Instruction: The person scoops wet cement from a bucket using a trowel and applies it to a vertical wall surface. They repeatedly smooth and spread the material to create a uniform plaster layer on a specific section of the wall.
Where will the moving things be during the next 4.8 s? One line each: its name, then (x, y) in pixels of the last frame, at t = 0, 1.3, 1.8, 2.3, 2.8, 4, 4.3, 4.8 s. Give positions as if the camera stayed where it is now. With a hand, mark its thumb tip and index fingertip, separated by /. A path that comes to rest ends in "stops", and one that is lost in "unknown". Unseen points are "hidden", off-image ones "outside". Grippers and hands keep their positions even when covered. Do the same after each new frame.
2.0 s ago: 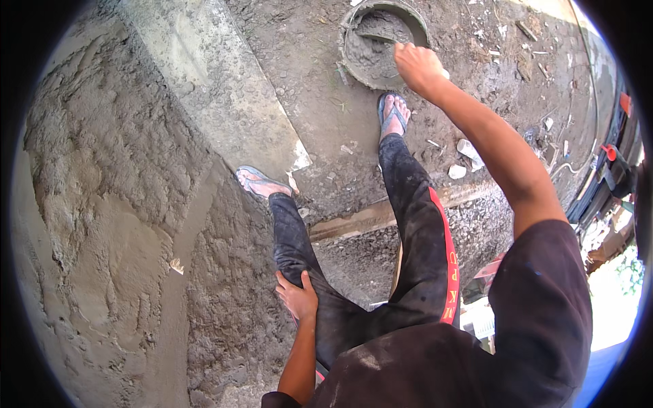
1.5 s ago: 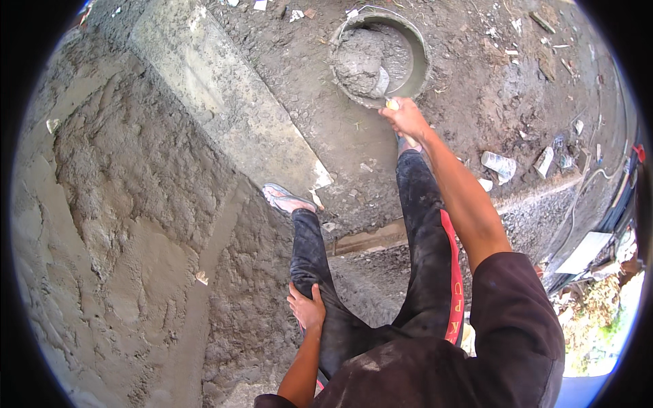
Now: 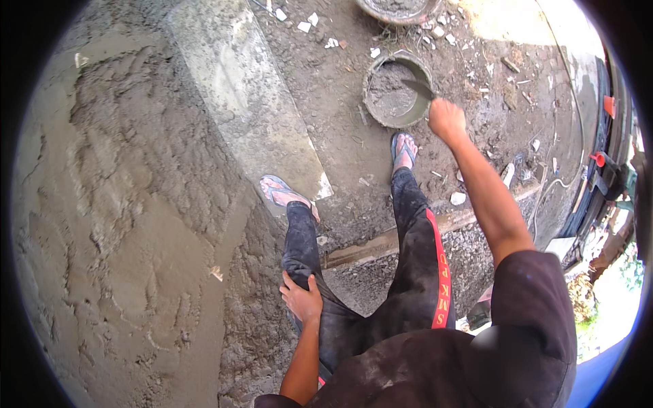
pointed metal trowel with pale handle: (423, 91) (422, 84) (141, 65) (433, 81) (394, 94) (120, 53) (223, 57) (218, 31)
left hand: (313, 274)/(283, 271) (312, 265)/(273, 254) (286, 241)/(258, 227) (302, 254)/(274, 242) (303, 252)/(275, 237) (273, 230)/(252, 220) (270, 224)/(235, 213) (313, 222)/(277, 203)
right hand: (433, 110)/(435, 110) (420, 124)/(421, 128) (145, 116)/(156, 105) (434, 100)/(436, 99) (392, 109)/(397, 110) (133, 90)/(142, 76) (255, 123)/(268, 100) (521, 207)/(528, 195)

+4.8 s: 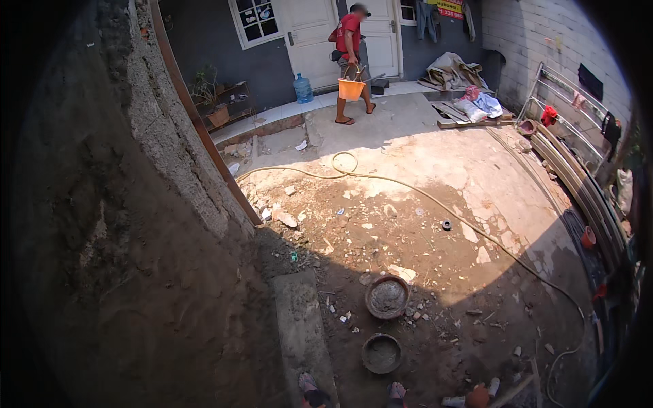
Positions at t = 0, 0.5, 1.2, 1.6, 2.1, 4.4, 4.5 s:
pointed metal trowel with pale handle: (314, 316) (315, 306) (258, 291) (307, 286) (379, 351) (406, 375) (408, 372)
left hand: (326, 405)/(310, 395) (315, 392)/(294, 381) (303, 385)/(287, 376) (304, 387)/(289, 379) (321, 397)/(305, 390) (360, 353)/(351, 350) (358, 361)/(349, 358)
right hand: (467, 394)/(474, 386) (317, 325)/(320, 324) (258, 309)/(260, 309) (285, 300)/(291, 300) (384, 366)/(391, 360) (403, 388)/(404, 390) (403, 387)/(404, 390)

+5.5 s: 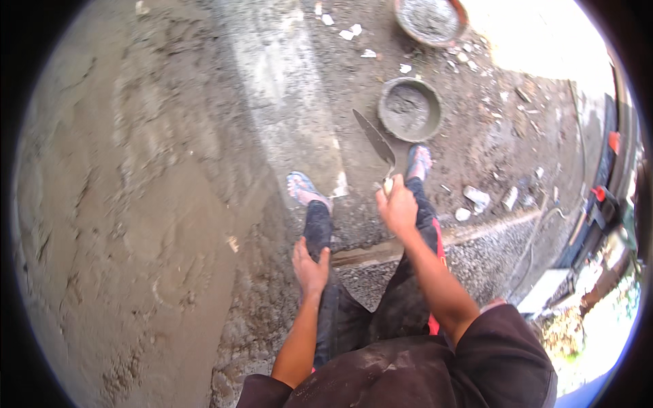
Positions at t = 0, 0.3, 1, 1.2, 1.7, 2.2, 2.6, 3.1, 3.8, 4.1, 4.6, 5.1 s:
pointed metal trowel with pale handle: (381, 146) (433, 95) (414, 139) (417, 131) (448, 129) (312, 215) (431, 99) (426, 136) (432, 136) (415, 125) (312, 168) (237, 172)
pale green cement-coated bucket: (409, 109) (409, 109) (424, 119) (416, 115) (416, 115) (416, 115) (416, 115) (432, 122) (406, 119) stops
left hand: (329, 248)/(304, 235) (386, 133)/(363, 122) (397, 122)/(390, 121) (368, 141)/(356, 140) (337, 271)/(308, 261) (323, 265)/(299, 257) (378, 129)/(362, 124) (413, 135)/(406, 129) (346, 257)/(326, 241) (329, 267)/(305, 255) (327, 269)/(306, 257) (337, 276)/(318, 267)
right hand: (380, 188)/(392, 180) (439, 116)/(440, 115) (429, 161)/(431, 163) (429, 158)/(435, 163) (428, 163)/(429, 167) (313, 253)/(322, 244) (441, 122)/(442, 120) (442, 150)/(442, 148) (437, 169)/(440, 173) (384, 163)/(389, 163) (313, 210)/(320, 204) (255, 196)/(260, 196)

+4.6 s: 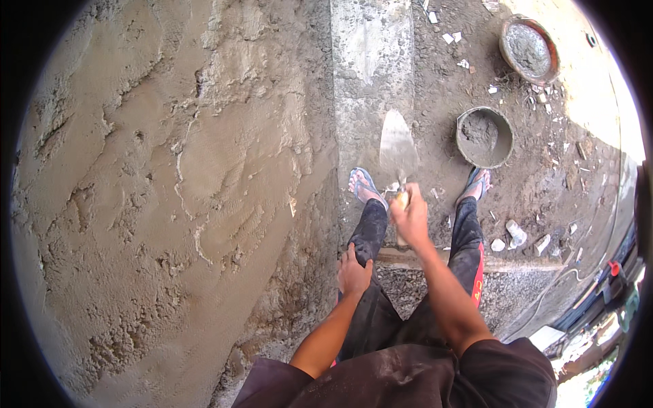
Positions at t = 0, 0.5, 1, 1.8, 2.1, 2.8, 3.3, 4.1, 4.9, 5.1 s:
pointed metal trowel with pale handle: (398, 155) (306, 135) (269, 245) (292, 200) (291, 195) (264, 151) (294, 92) (251, 125) (239, 233) (293, 183)
left hand: (370, 262)/(351, 244) (378, 271)/(361, 257) (377, 271)/(361, 257) (374, 270)/(359, 255) (372, 269)/(356, 254) (372, 263)/(357, 249) (368, 260)/(353, 246) (372, 262)/(358, 249) (381, 265)/(367, 253) (378, 265)/(364, 252)
right hand: (387, 198)/(395, 194) (320, 165)/(323, 167) (296, 259)/(302, 259) (293, 233)/(301, 239) (294, 228)/(296, 230) (273, 194)/(285, 201) (298, 119)/(310, 125) (281, 160)/(291, 158) (282, 239)/(292, 233) (297, 212)/(306, 218)

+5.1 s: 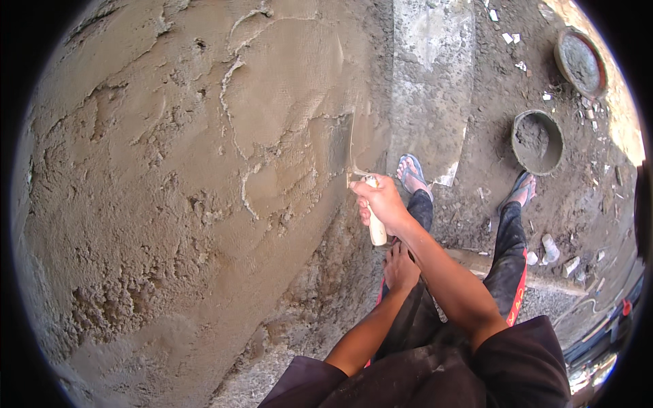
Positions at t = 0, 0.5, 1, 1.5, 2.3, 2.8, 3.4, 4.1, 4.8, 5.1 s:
pointed metal trowel with pale handle: (351, 153) (247, 129) (322, 175) (240, 255) (303, 262) (303, 228) (276, 225) (362, 249) (531, 130) (554, 155)
left hand: (418, 259)/(405, 244) (418, 258)/(405, 241) (415, 257)/(402, 240) (419, 259)/(407, 242) (418, 259)/(405, 240) (417, 262)/(404, 244) (417, 262)/(404, 246) (416, 260)/(402, 242) (514, 121)/(500, 123) (548, 148)/(533, 151)
right hand: (352, 185)/(360, 193) (273, 201)/(291, 217) (318, 221)/(325, 228) (287, 292)/(301, 286) (338, 290)/(348, 287) (325, 269)/(335, 270) (322, 242)/(333, 238) (396, 292)/(400, 286) (544, 160)/(545, 155) (563, 178)/(562, 171)

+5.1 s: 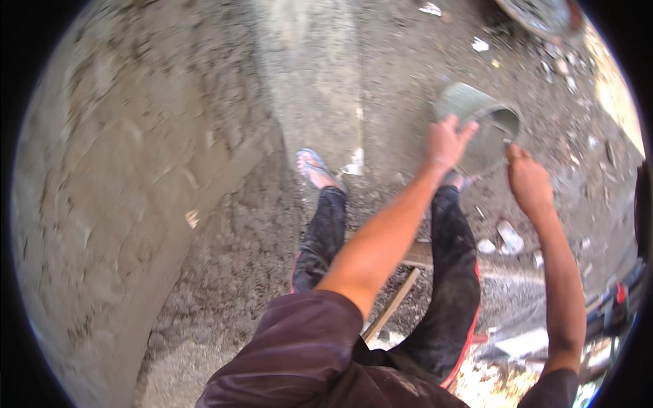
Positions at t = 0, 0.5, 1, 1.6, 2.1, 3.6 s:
pointed metal trowel with pale handle: (503, 134) (478, 206) (377, 359) (426, 203) (160, 47) (422, 201)
pale green cement-coated bucket: (476, 126) (504, 337) hidden (271, 200) (236, 172) (80, 146)
left hand: (481, 126)/(460, 130) (487, 275)/(428, 280) outside (253, 204)/(276, 213) (228, 198)/(249, 198) (148, 138)/(207, 143)
right hand: (515, 168)/(516, 156) (490, 247)/(505, 239) (397, 394)/(413, 376) (376, 289)/(389, 307) (164, 115)/(176, 104) (385, 347)/(409, 350)

